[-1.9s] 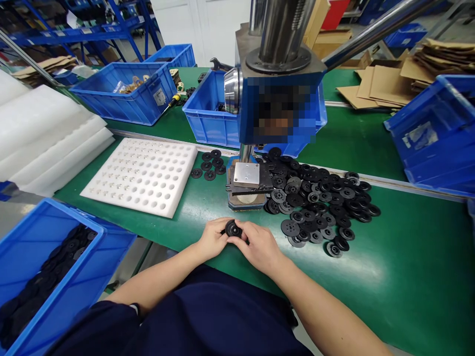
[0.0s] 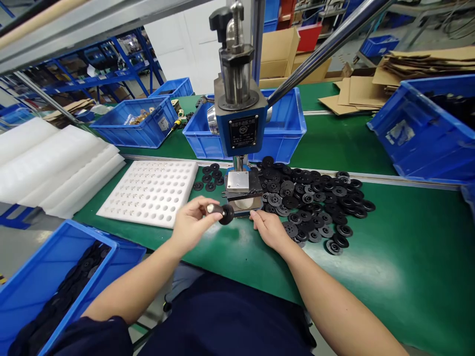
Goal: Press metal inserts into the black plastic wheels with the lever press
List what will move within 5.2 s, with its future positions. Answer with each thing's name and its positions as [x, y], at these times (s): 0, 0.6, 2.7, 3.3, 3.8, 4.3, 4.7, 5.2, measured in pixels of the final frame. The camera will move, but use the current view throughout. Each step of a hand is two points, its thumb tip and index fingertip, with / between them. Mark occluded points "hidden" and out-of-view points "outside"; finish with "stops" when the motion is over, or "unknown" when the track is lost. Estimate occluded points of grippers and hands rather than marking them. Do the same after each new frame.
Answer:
black wheel assembly with metal insert: [223, 213] [238, 174] [240, 171] [240, 170] [242, 169] [241, 172] [243, 169] [242, 230]
chrome press lever: [338, 38] [338, 38] hidden [330, 172] [313, 172] [309, 177] [307, 174] outside
left hand: [221, 218]/[217, 208] [247, 173]/[242, 163] [250, 173]/[245, 174] [253, 171]/[242, 174] [254, 172]/[244, 174] [256, 172]/[241, 172] [258, 170]/[244, 170] [247, 238]/[242, 225]

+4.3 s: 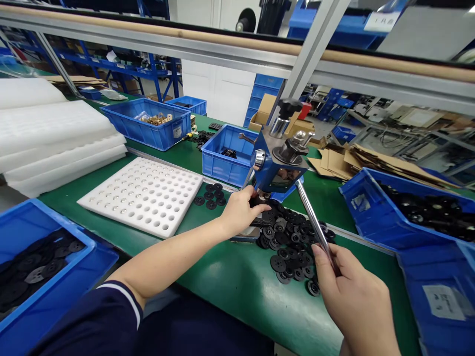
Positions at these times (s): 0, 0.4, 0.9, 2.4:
black wheel assembly with metal insert: [257, 201] [258, 199] [250, 255] [237, 256]
chrome press lever: [314, 222] [314, 219] [351, 141] [351, 141]
left hand: [270, 205]/[257, 201] [271, 204]/[259, 200] [253, 264]/[251, 251] [230, 254]/[238, 251]
right hand: [313, 247]/[316, 252] [324, 252]/[326, 248] unknown

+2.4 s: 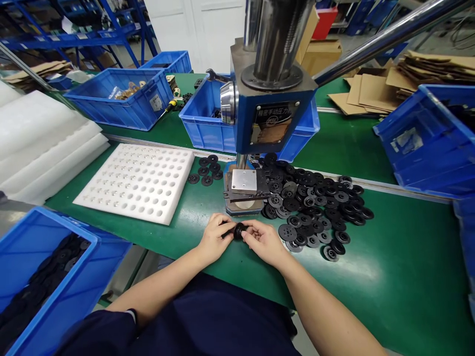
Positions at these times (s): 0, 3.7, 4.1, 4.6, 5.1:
cylindrical metal insert: hidden [176, 182] [237, 235] [238, 231] [235, 230]
flat black plastic wheel: hidden [276, 208] [254, 222] [246, 232] [243, 231]
left hand: [232, 230]/[239, 227] [181, 179]/[175, 181] [242, 241]/[238, 233] [241, 237]/[239, 232] [236, 233]/[237, 233]
right hand: [243, 233]/[238, 227] [275, 205]/[274, 205] [256, 223]/[249, 218] [250, 231]/[236, 220] [245, 244]/[235, 220]

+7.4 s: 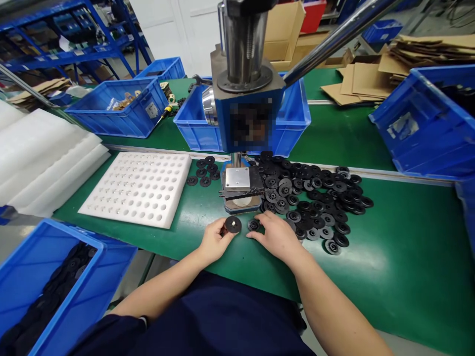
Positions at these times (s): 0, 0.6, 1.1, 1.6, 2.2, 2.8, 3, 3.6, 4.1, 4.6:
black plastic wheel with hub: [254, 225] [254, 220] [236, 230] [236, 232] [236, 228] [239, 227] [238, 227] [239, 231] [237, 229] [238, 222]
right hand: [250, 230]/[254, 219] [247, 225]/[250, 216] [234, 237]/[234, 224] [233, 239]/[233, 226] [234, 235]/[235, 224] [241, 228]/[238, 221] [238, 231]/[239, 223] [238, 237]/[240, 231] [237, 233]/[237, 227] [248, 218]/[245, 225]

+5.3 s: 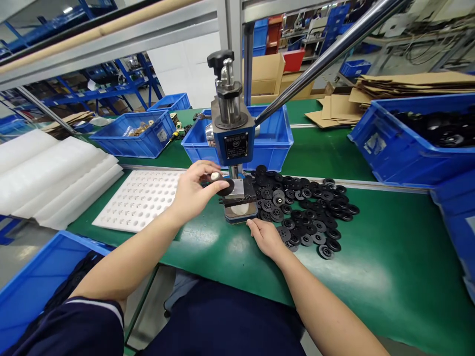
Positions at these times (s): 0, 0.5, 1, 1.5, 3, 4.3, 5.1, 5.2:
chrome press lever: [334, 51] [334, 51] [328, 131] [324, 194] [296, 189] [273, 108] stops
cylindrical metal insert: [212, 179] [232, 175] [236, 174] [236, 176] [231, 179] [225, 223] [233, 231] [233, 230]
flat black plastic wheel: [225, 186] [235, 181] [238, 180] [238, 181] [233, 182] [234, 222] [235, 231] [235, 230]
black plastic wheel with hub: [226, 188] hidden hidden hidden hidden [237, 221] [236, 231] [236, 230]
left hand: [227, 183]/[219, 179] [239, 183]/[239, 176] [243, 181]/[243, 177] [244, 181]/[244, 177] [244, 183]/[241, 180] [229, 226]/[228, 219] [237, 232]/[238, 231] [236, 232]/[239, 231]
right hand: [248, 220]/[253, 234] [282, 201]/[274, 209] unknown

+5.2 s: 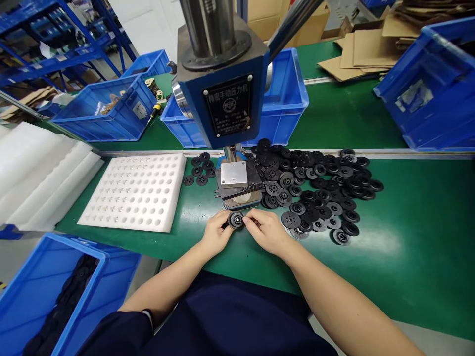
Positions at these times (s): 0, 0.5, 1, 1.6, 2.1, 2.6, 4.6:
right hand: [246, 218]/[248, 227] [243, 222]/[242, 222] [245, 220]/[245, 223] [250, 219]/[241, 219] [249, 218]/[239, 217] [247, 222]/[241, 223] [281, 189]/[289, 179]

